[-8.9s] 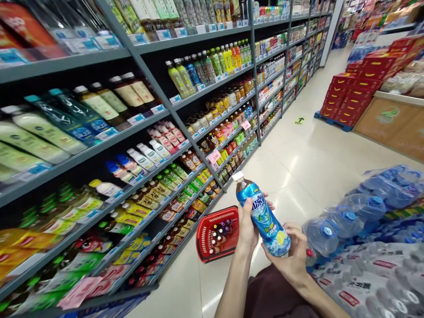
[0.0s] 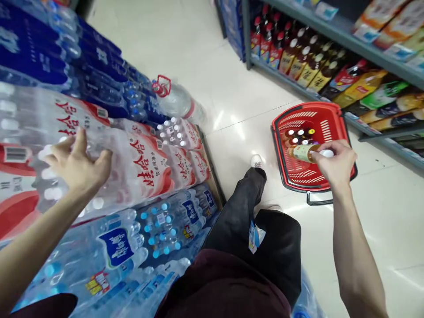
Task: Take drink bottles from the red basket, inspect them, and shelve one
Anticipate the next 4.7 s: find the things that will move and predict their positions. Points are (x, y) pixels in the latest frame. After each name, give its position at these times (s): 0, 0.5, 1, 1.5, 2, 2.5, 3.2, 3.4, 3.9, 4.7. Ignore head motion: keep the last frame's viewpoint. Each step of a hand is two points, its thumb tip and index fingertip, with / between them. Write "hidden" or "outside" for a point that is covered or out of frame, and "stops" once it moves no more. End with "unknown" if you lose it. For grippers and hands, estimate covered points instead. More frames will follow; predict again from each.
tea bottle with pale green label: (309, 154) outside hidden outside outside outside hidden hidden hidden outside
left hand: (123, 140)/(80, 129) (141, 168)/(132, 148) outside outside outside outside outside outside outside outside
right hand: (313, 151)/(316, 148) outside unknown

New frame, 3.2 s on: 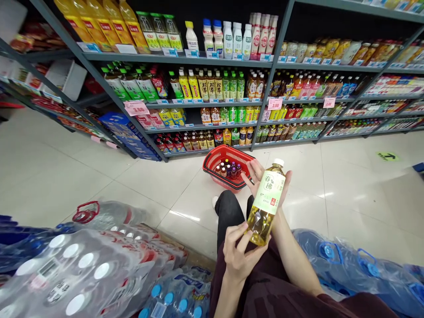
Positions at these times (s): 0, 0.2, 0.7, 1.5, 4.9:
tea bottle with pale green label: (266, 203) (268, 206) (266, 208) (266, 209) (262, 186)
left hand: (263, 234)/(252, 234) (268, 240)/(251, 232) (267, 245)/(247, 227) (249, 238)/(246, 218) unknown
right hand: (290, 169)/(257, 160) (293, 170)/(257, 159) (295, 170)/(261, 155) (297, 169)/(271, 155) (271, 166)/(259, 163)

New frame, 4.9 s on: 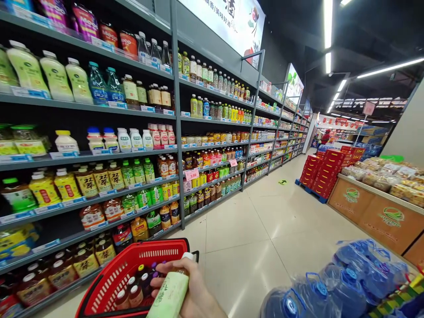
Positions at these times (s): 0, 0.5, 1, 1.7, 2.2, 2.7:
tea bottle with pale green label: (170, 299) (191, 291) (184, 316) outside (135, 233) (106, 153)
right hand: (176, 262)/(162, 267) (197, 256)/(192, 245) (184, 265)/(181, 258) (146, 313)/(151, 316) unknown

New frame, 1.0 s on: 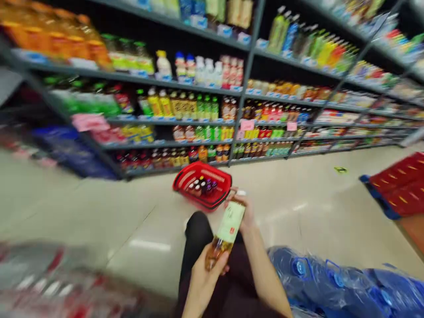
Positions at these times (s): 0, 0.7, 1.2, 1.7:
tea bottle with pale green label: (227, 230) (215, 227) (201, 155) (185, 68)
left hand: (227, 253)/(222, 247) (228, 236)/(220, 234) unknown
right hand: (233, 198)/(230, 191) (202, 209)/(204, 212) unknown

